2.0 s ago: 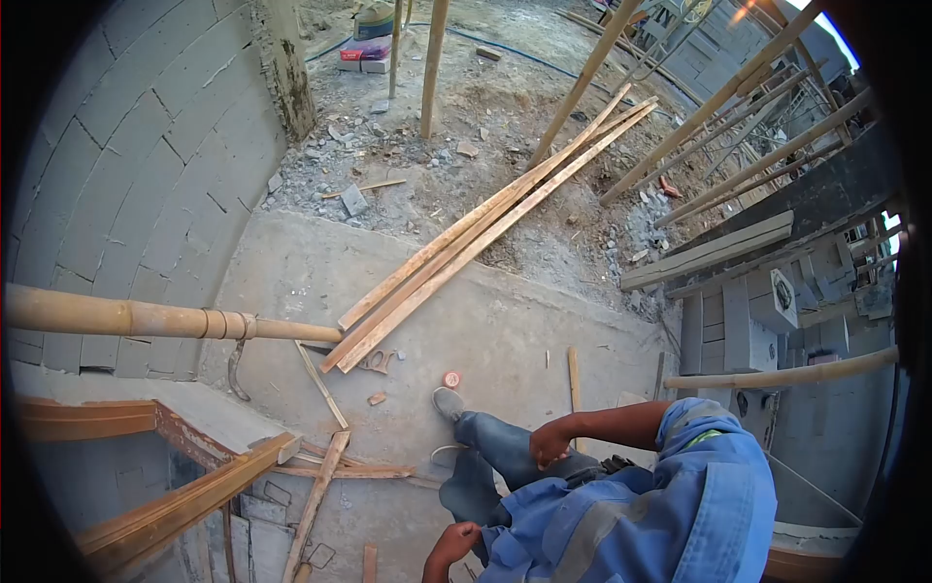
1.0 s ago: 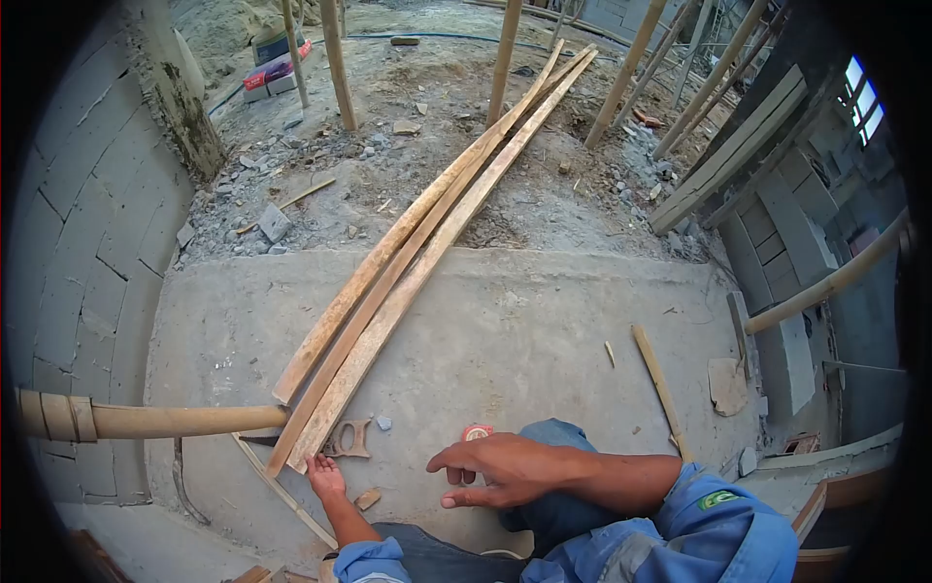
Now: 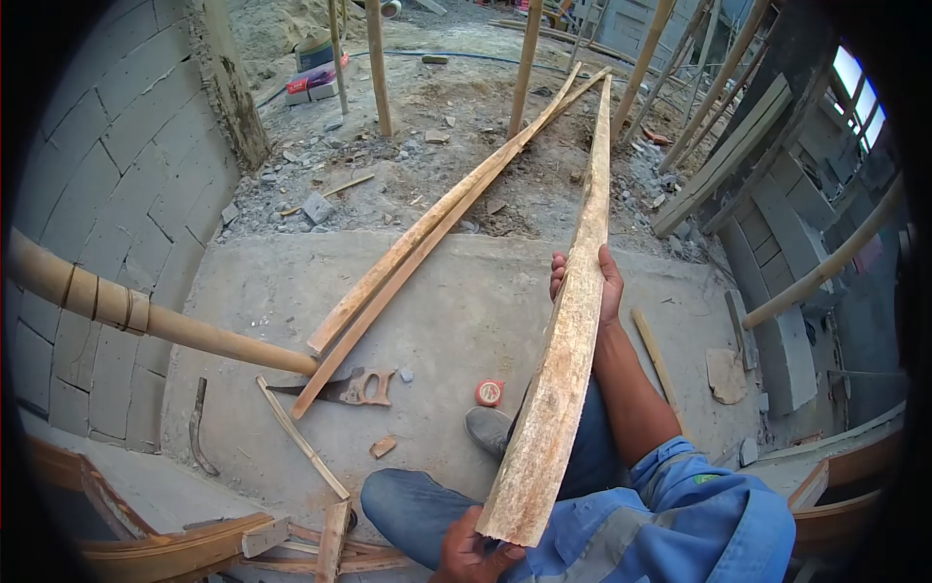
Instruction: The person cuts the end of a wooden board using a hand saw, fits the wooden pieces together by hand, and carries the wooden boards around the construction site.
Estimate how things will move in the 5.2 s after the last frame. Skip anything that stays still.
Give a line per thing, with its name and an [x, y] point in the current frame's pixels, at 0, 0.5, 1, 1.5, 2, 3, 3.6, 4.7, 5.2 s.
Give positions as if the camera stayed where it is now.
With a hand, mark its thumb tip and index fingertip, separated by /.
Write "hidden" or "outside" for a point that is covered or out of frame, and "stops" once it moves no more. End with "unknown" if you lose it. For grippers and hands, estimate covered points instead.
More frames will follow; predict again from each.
long pale wooden board: [585, 262] [535, 277] [465, 316] [379, 455] [407, 471] [405, 480] [371, 498] [334, 564] outside
hand saw with wooden handle: [347, 389] [347, 389] [347, 389] [347, 389] [347, 389] [347, 389] [347, 389] [361, 396] [321, 488]
left hand: [518, 539]/[511, 513] [452, 523]/[441, 471] [337, 524]/[333, 495] outside/[304, 582] outside outside outside [321, 577]/outside outside
right hand: [608, 246]/[562, 255] [552, 239]/[520, 253] [468, 293]/[435, 294] [356, 486]/[350, 489] [385, 484]/[385, 492] [417, 422]/[408, 440] [373, 468]/[386, 485] [399, 404]/[387, 398] [340, 487]/[348, 473]

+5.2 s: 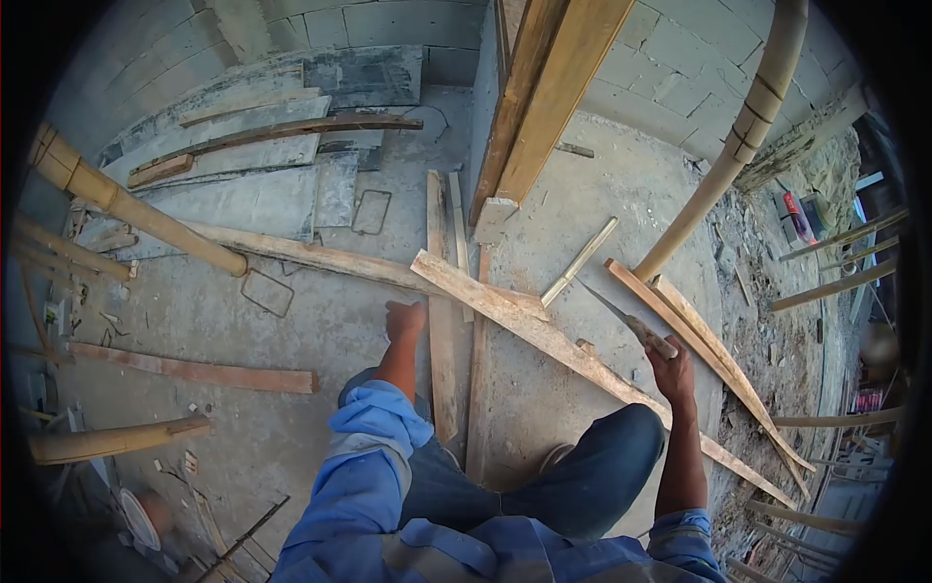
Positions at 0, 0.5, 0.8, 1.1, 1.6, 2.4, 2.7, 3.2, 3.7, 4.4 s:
long pale wooden board: [600, 375] [600, 375] [600, 375] [600, 375] [580, 369] [596, 367] [597, 355] [586, 356] [601, 344] [618, 339]
hand saw with wooden handle: [632, 322] [565, 292] [567, 286] [558, 266] [579, 282] stops
short flat wooden plank: [443, 321] [442, 311] [439, 312] [440, 314] [441, 316] [472, 327] [473, 322] [474, 331] stops
left hand: [420, 305]/[394, 306] [456, 349]/[430, 331] [456, 348]/[429, 330] [461, 360]/[422, 334] [456, 356]/[432, 342] [492, 368]/[459, 351] [485, 359]/[458, 348] [416, 275]/[407, 270] [415, 260]/[404, 276] [425, 279]/[407, 288]
right hand: [651, 347]/[662, 354] [580, 342]/[592, 338] [582, 322]/[592, 317] [545, 352]/[563, 300] [512, 344]/[532, 289] [521, 347]/[534, 294] [512, 337]/[520, 306] [500, 343]/[503, 320] [509, 344]/[514, 318] [510, 326]/[517, 290]

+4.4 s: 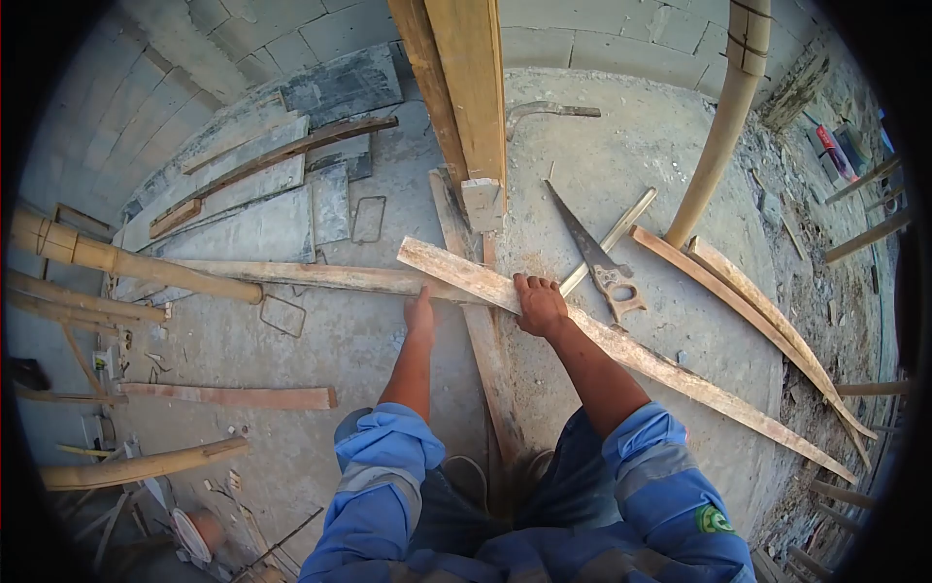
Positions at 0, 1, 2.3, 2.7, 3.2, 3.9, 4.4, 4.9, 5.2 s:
long pale wooden board: [604, 338] [594, 335] [538, 330] [515, 326] [515, 332] [529, 328] [526, 318] [522, 313] [537, 320]
hand saw with wooden handle: [599, 261] [599, 261] [427, 356] [413, 279] [401, 285] [401, 303] [395, 278] [391, 259] [399, 298]
left hand: [420, 281]/[409, 292] [429, 256]/[403, 256] [388, 245]/[402, 256] [397, 245]/[399, 262] [399, 243]/[394, 260] [402, 244]/[399, 263] [403, 242]/[400, 262] stops
right hand: [518, 320]/[521, 279] [509, 320]/[521, 283] [418, 416]/[427, 399] [409, 325]/[421, 328] [393, 331]/[413, 328] [389, 345]/[410, 319] [382, 317]/[405, 294] [379, 300]/[400, 278] [384, 337]/[406, 315]

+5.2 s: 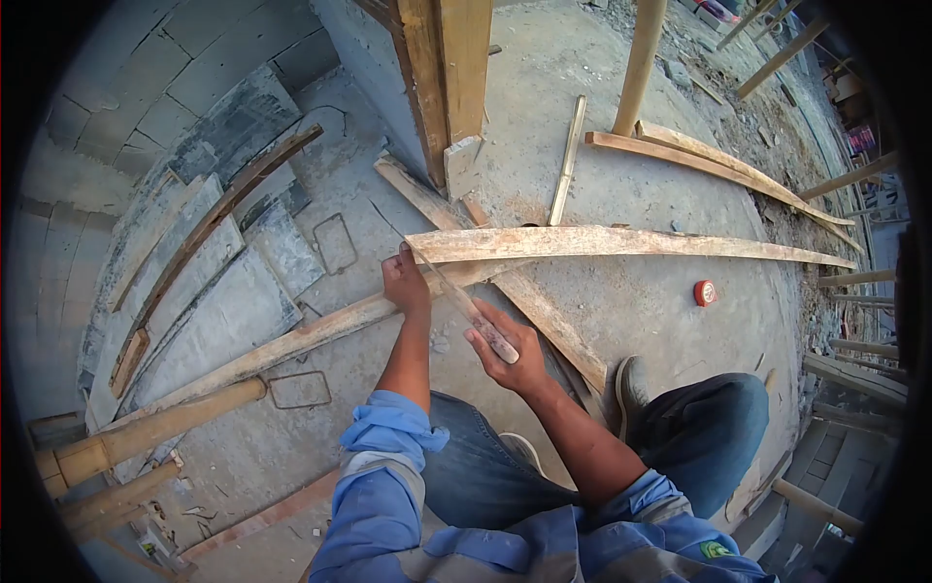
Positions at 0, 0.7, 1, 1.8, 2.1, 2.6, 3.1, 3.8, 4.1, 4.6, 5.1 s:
hand saw with wooden handle: [454, 291] [443, 278] [452, 290] [477, 322] [441, 277] [468, 315] [475, 312] [451, 284] [412, 248] [419, 255] [489, 317]
right hand: [468, 337]/[477, 303] [462, 320]/[470, 287] [469, 333]/[477, 298] [491, 355]/[498, 320] [462, 324]/[467, 293] [490, 363]/[494, 328] [496, 359]/[503, 325] [480, 331]/[482, 298] [436, 285]/[439, 254] [448, 306]/[452, 276] [512, 363]/[520, 327]

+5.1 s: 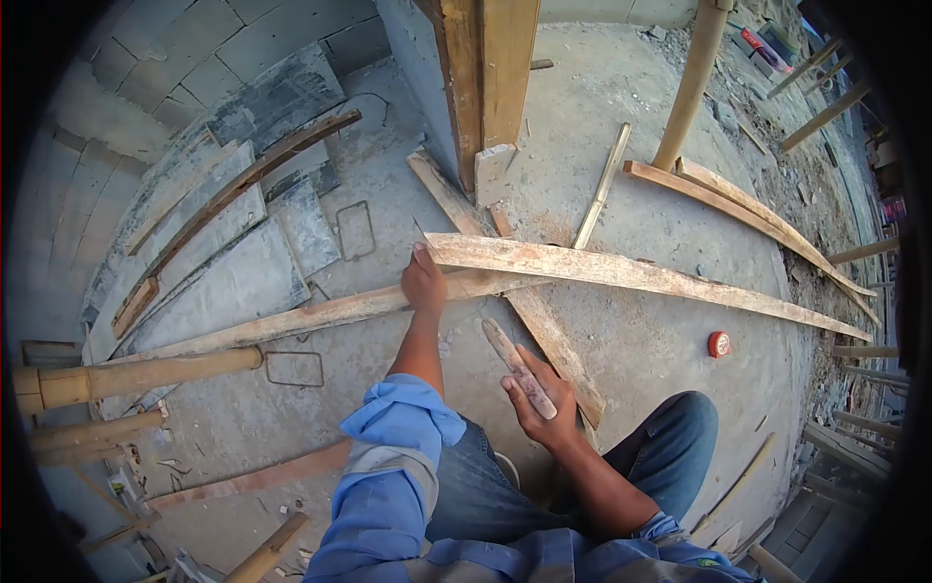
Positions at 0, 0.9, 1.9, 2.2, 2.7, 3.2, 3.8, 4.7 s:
hand saw with wooden handle: [491, 331] [429, 249] [430, 251] [437, 258] [430, 247] [424, 241] [480, 320] [499, 332]
right hand: [506, 383]/[521, 347] [443, 285]/[454, 258] [445, 293]/[454, 267] [455, 306]/[465, 275] [441, 285]/[454, 259] [439, 281]/[451, 254] [499, 373]/[508, 339] [516, 382]/[526, 345]

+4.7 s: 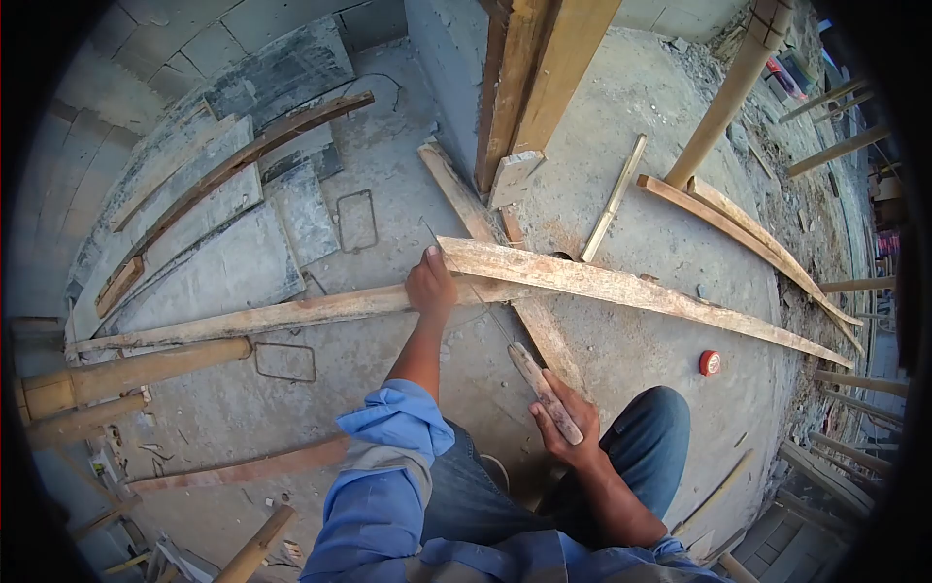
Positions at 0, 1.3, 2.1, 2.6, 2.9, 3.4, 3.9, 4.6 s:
hand saw with wooden handle: [517, 353] [509, 363] [486, 320] [500, 358] [451, 270] [488, 331] [507, 363] [446, 254]
right hand: [530, 405]/[543, 369] [516, 400]/[529, 368] [500, 374]/[513, 340] [506, 397]/[521, 364] [464, 319]/[475, 288] [499, 387]/[515, 351] [517, 400]/[530, 366] [457, 314]/[471, 281]

